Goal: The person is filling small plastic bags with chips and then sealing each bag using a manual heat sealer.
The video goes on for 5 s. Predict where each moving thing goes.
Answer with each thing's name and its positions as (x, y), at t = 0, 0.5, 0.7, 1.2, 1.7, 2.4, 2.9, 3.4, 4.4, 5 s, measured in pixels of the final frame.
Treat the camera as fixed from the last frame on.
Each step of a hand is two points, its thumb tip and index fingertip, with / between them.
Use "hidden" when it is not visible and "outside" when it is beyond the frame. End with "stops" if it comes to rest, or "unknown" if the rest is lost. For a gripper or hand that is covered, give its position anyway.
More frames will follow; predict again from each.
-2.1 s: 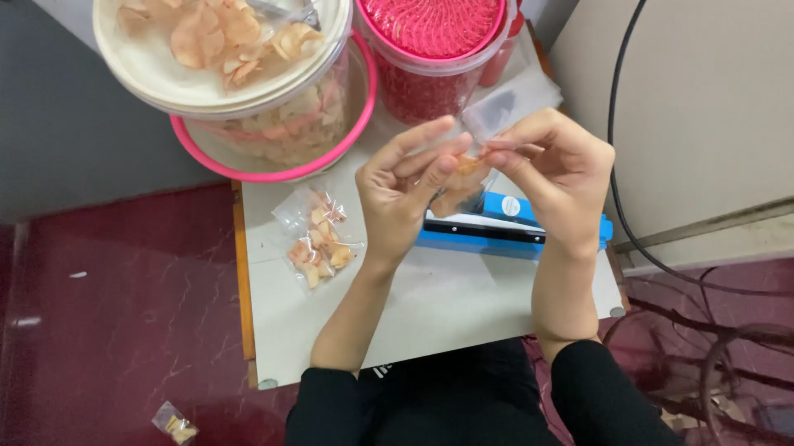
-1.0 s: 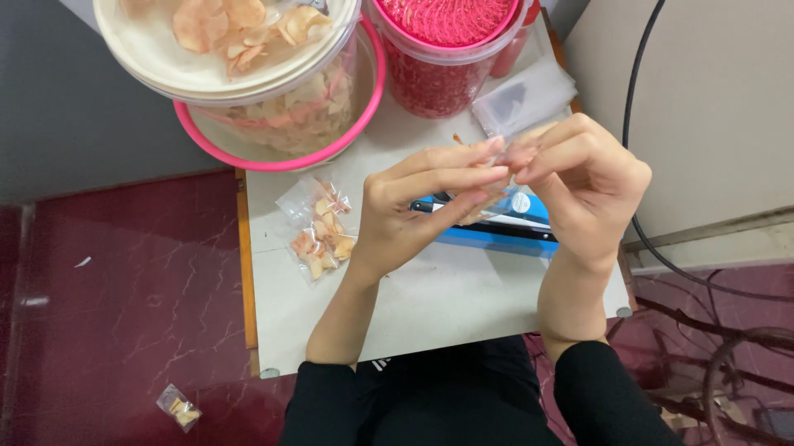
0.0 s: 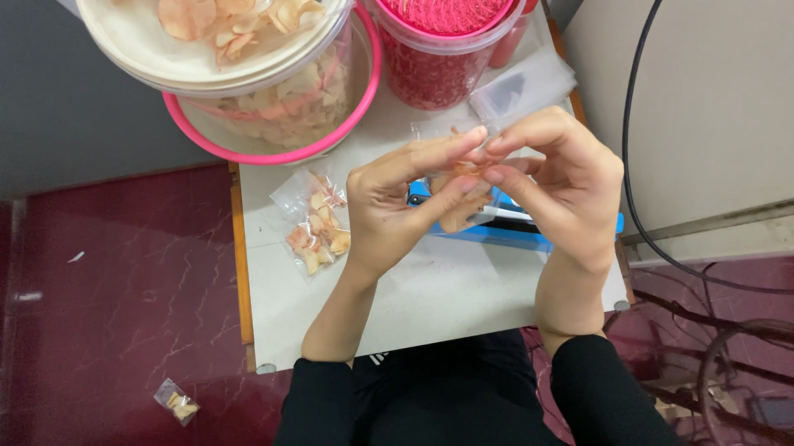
small clear bag of chips: (462, 196) (470, 213) (466, 211) (459, 207) (456, 204) (455, 194) (453, 192) (449, 192) (427, 260) (497, 248)
left hand: (477, 180)/(472, 139) (470, 185)/(476, 155) (468, 180)/(473, 148) (458, 170)/(465, 138) (459, 177)/(459, 132) (444, 160)/(391, 111) (435, 153)/(383, 114) (429, 158)/(438, 140) (411, 235)/(403, 205) (435, 191)/(446, 181)
right hand: (488, 169)/(499, 148) (499, 162)/(497, 166) (495, 157)/(493, 161) (482, 165)/(477, 156) (486, 170)/(489, 158) (506, 140)/(528, 114) (506, 140)/(510, 149) (498, 155)/(505, 157) (418, 302)/(421, 259) (491, 272)/(496, 239)

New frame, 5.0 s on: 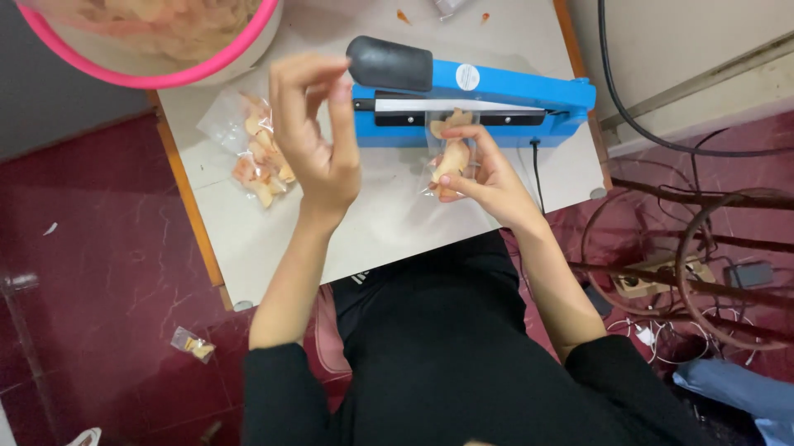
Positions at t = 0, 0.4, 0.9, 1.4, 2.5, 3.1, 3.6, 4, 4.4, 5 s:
left hand: (334, 82)/(345, 66) outside outside outside (399, 35)/(423, 29) (416, 43)/(411, 53) (421, 55)/(416, 55) (421, 58)/(415, 36) (430, 65)/(424, 53) (434, 67)/(423, 44)
right hand: (441, 179)/(445, 140) (446, 174)/(442, 138) (443, 173)/(439, 138) (443, 172)/(442, 135) (451, 172)/(442, 132) (426, 4)/outside (403, 4)/outside (408, 12)/(368, 2) (400, 8)/(367, 5) (398, 9)/(364, 5)

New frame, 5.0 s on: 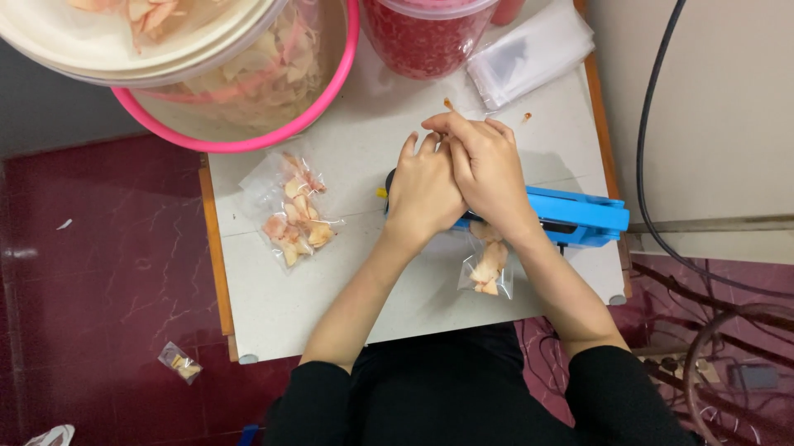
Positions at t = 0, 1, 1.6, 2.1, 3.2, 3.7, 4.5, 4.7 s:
left hand: (476, 173)/(467, 147) (474, 171)/(470, 145) (473, 172)/(468, 148) (471, 171)/(467, 149) (467, 277)/(488, 271) (480, 262)/(479, 260) (487, 256)/(491, 246) (476, 252)/(492, 255)
right hand: (456, 136)/(424, 126) (459, 137)/(424, 125) (458, 138)/(424, 127) (456, 136)/(426, 125) (597, 266)/(577, 261) (515, 256)/(499, 256) (499, 249)/(494, 248) (476, 272)/(474, 273)

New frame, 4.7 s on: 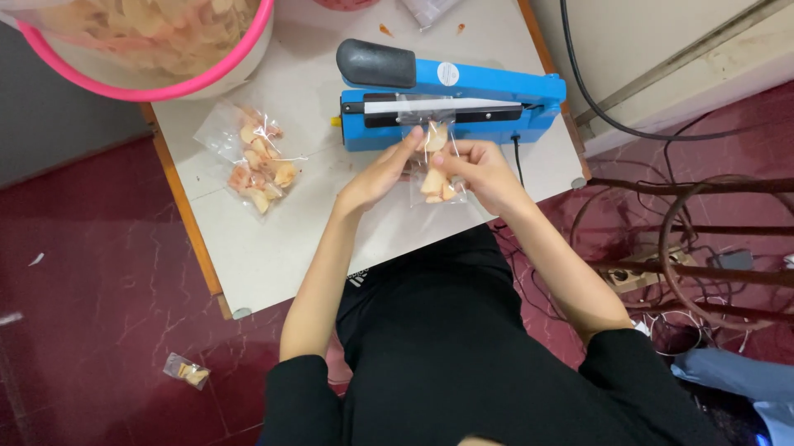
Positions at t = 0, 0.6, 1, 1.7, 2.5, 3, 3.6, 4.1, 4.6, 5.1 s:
small clear bag of chips: (434, 155) (364, 185) (355, 166) (377, 164) (332, 58) (333, 41) (362, 41) (363, 29) (361, 37) (351, 44)
left hand: (422, 126)/(444, 141) (348, 175)/(346, 154) (328, 156)/(321, 152) (357, 154)/(347, 145) (296, 17)/(270, 26) (311, 1)/outside (344, 16)/(328, 16) (336, 18)/(324, 30) (333, 14)/(317, 26) (329, 17)/(317, 27)
right hand: (431, 157)/(431, 161) (369, 208)/(378, 202) (364, 190)/(372, 174) (388, 158)/(391, 129) (372, 33)/outside (385, 11)/(395, 5) (409, 4)/outside (401, 14)/(410, 2) (404, 16)/(414, 3) (382, 27)/(394, 20)

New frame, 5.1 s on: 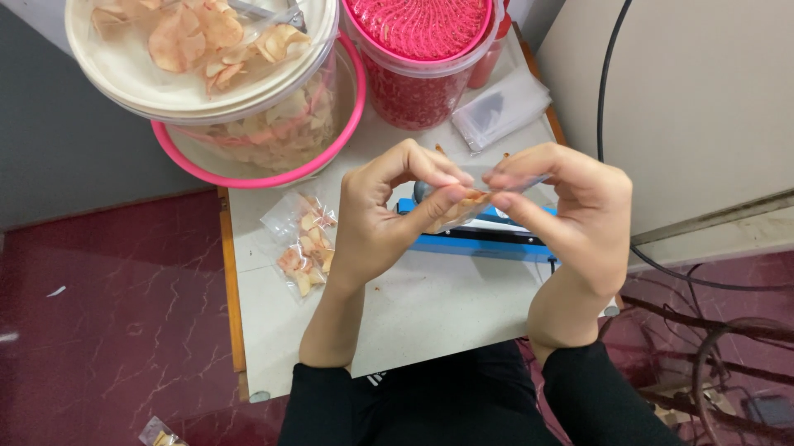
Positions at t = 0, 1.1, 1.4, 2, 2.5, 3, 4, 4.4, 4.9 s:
small clear bag of chips: (469, 204) (458, 213) (448, 211) (446, 215) (449, 197) (452, 222) (447, 177) (452, 200) (437, 204)
left hand: (465, 191)/(449, 193) (473, 195)/(462, 197) (449, 175)/(442, 181) (443, 178)/(433, 182) (422, 177)/(418, 182) (421, 210)/(431, 216) (448, 181)/(432, 171) (432, 177)/(427, 189) (423, 173)/(416, 177)
right hand: (492, 192)/(503, 187) (478, 185)/(488, 187) (486, 179)/(492, 188) (493, 172)/(495, 181) (505, 157)/(507, 165) (496, 177)/(494, 182) (483, 164)/(485, 165) (495, 162)/(501, 170) (480, 171)/(486, 180)

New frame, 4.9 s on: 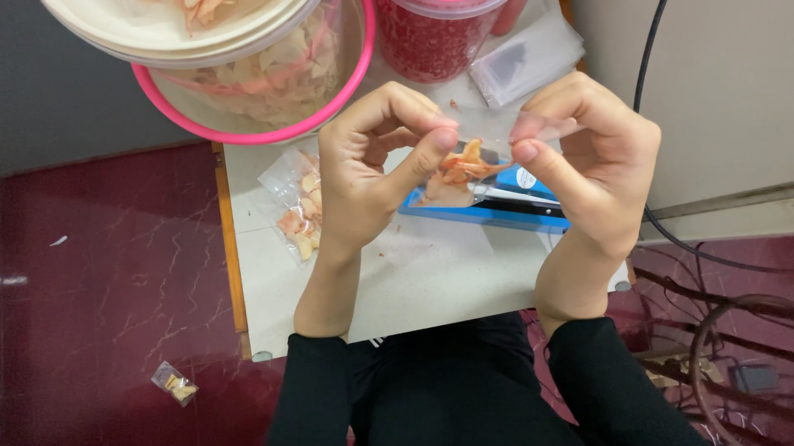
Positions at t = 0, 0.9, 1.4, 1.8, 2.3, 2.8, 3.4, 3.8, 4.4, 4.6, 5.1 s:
small clear bag of chips: (463, 168) (459, 200) (461, 196) (464, 197) (470, 200) (464, 198) (492, 307) (514, 345) (538, 269) (521, 207) (413, 160)
left hand: (451, 130)/(441, 135) (455, 141)/(433, 163) (453, 141)/(431, 162) (474, 155)/(457, 165) (485, 162)/(463, 165) (472, 151)/(453, 159) (483, 242)/(504, 220) (757, 203)/(743, 232) (493, 143)/(537, 213) (446, 185)/(526, 108) (392, 136)/(379, 110)
right hand: (516, 131)/(522, 141) (507, 136)/(513, 151) (505, 145)/(506, 147) (491, 141)/(502, 155) (495, 143)/(503, 157) (482, 143)/(487, 156) (494, 235)/(487, 252) (511, 275)/(493, 289) (552, 206)/(535, 220) (557, 127)/(543, 139) (434, 178)/(494, 28)

